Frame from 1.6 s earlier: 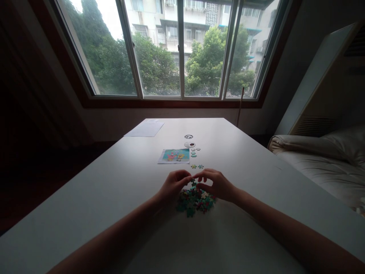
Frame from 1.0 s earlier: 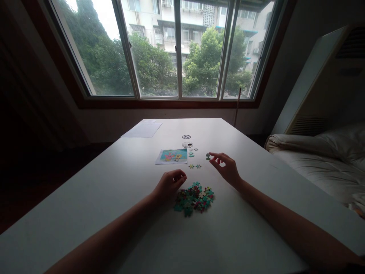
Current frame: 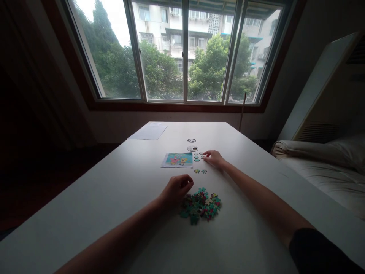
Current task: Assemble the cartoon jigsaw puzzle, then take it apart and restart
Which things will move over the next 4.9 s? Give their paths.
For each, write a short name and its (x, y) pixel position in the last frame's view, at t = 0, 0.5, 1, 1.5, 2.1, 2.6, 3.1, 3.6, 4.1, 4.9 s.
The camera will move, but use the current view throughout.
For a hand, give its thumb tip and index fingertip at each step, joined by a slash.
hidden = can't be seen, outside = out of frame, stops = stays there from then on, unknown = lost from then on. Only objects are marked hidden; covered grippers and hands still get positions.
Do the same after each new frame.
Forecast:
teal and pink jigsaw piece: hidden hidden hidden hidden (202, 184) (205, 183) (206, 176) (198, 177) stops
left hand: (192, 184)/(192, 187) (192, 184)/(192, 187) (192, 184)/(193, 186) (198, 191)/(199, 193) (199, 185)/(198, 190) (197, 185)/(196, 187) (190, 182)/(189, 185) (192, 185)/(195, 177) (193, 184)/(196, 175) (200, 195)/(204, 193)
right hand: (203, 158)/(203, 155) (203, 157)/(200, 155) (220, 203)/(218, 196) (217, 201)/(218, 197) (208, 188)/(207, 185) (211, 184)/(211, 184) (210, 178)/(210, 178) (201, 177)/(202, 177) (211, 186)/(209, 185) (212, 206)/(209, 203)

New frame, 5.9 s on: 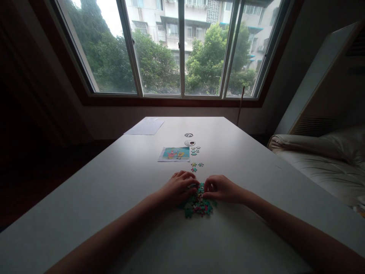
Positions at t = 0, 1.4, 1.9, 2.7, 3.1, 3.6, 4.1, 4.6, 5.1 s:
dark teal jigsaw piece: hidden (201, 180) (210, 165) (203, 146) stops
yellow and red jigsaw piece: hidden hidden (211, 193) (211, 193) (211, 193) (211, 193) (213, 194) (202, 186) (200, 186)
left hand: (196, 190)/(200, 186) (197, 179)/(196, 184) (192, 177)/(191, 183) (191, 176)/(190, 182) (191, 176)/(190, 182) (192, 176)/(191, 182) (192, 176)/(190, 182) (198, 186)/(198, 189) (198, 185)/(196, 188)
right hand: (205, 198)/(206, 193) (204, 185)/(204, 177) (212, 170)/(214, 164) (204, 148)/(205, 147) (203, 149)/(204, 147) (208, 166)/(207, 165) (217, 200)/(212, 194) (206, 191)/(203, 181) (201, 191)/(200, 177)

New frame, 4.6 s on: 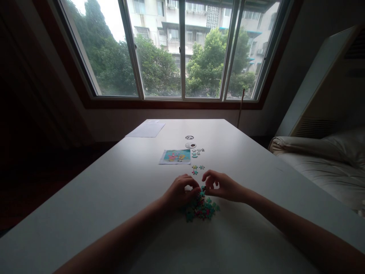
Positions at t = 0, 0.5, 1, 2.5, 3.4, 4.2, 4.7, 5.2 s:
yellow and red jigsaw piece: (203, 189) (201, 188) (200, 180) (208, 167) hidden (206, 167) stops
left hand: (199, 189)/(199, 192) (199, 187)/(197, 191) (198, 180)/(196, 185) (195, 178)/(193, 182) stops
right hand: (207, 194)/(204, 184) (202, 193)/(201, 180) (204, 182)/(204, 182) (212, 167)/(210, 167) (205, 173)/(200, 169) (208, 169)/(205, 169) (207, 193)/(202, 186) (212, 190)/(210, 188)

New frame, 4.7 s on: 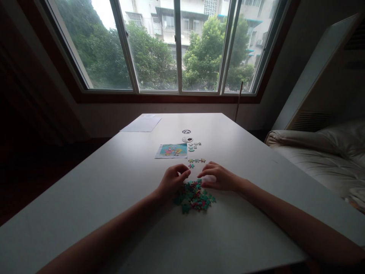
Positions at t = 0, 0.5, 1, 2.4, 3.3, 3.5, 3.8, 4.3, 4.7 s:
teal jigsaw piece: hidden (204, 183) (199, 180) (209, 155) (197, 151) stops
right hand: (203, 186)/(198, 179) (209, 182)/(206, 181) (202, 179)/(201, 178) (212, 162)/(211, 156) (198, 152)/(197, 150) (198, 152)/(196, 151) (197, 151)/(196, 150) (195, 151)/(193, 151) (201, 186)/(200, 181)

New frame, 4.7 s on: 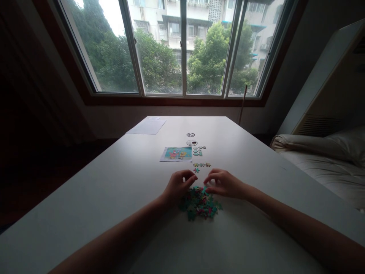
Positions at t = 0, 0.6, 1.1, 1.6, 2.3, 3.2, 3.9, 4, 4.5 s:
teal jigsaw edge piece: hidden (208, 184) (204, 182) (202, 179) (203, 178) (214, 162) (206, 155) stops
left hand: (196, 177)/(196, 182) (196, 177)/(196, 182) (201, 185)/(201, 186) (199, 180)/(199, 183) (199, 180)/(198, 183) (194, 177)/(193, 180) stops
right hand: (207, 192)/(205, 186) (208, 184)/(205, 182) (204, 182)/(204, 181) (205, 179)/(206, 179) (209, 180)/(206, 180) (220, 164)/(219, 164) (208, 155)/(207, 154) (206, 155)/(205, 154) (207, 160)/(207, 159)

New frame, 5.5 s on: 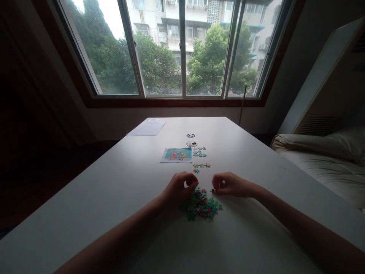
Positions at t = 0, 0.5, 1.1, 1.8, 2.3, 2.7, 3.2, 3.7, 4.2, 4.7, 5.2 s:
green patterned jigsaw piece: (213, 190) (204, 189) (202, 180) (210, 166) (205, 171) (205, 171) (214, 164) stops
green jigsaw piece: hidden hidden (219, 207) (219, 207) (219, 207) (219, 207) (219, 207) (219, 207) (219, 207) (218, 206) (211, 194)
right hand: (215, 193)/(216, 190) (205, 191)/(206, 183) (209, 181)/(208, 180) (216, 168)/(215, 167) (211, 172)/(209, 171) (210, 175)/(207, 175) (220, 168)/(216, 168) (219, 168)/(216, 169) (217, 183)/(215, 183) (224, 214)/(217, 202) (214, 193)/(211, 194)

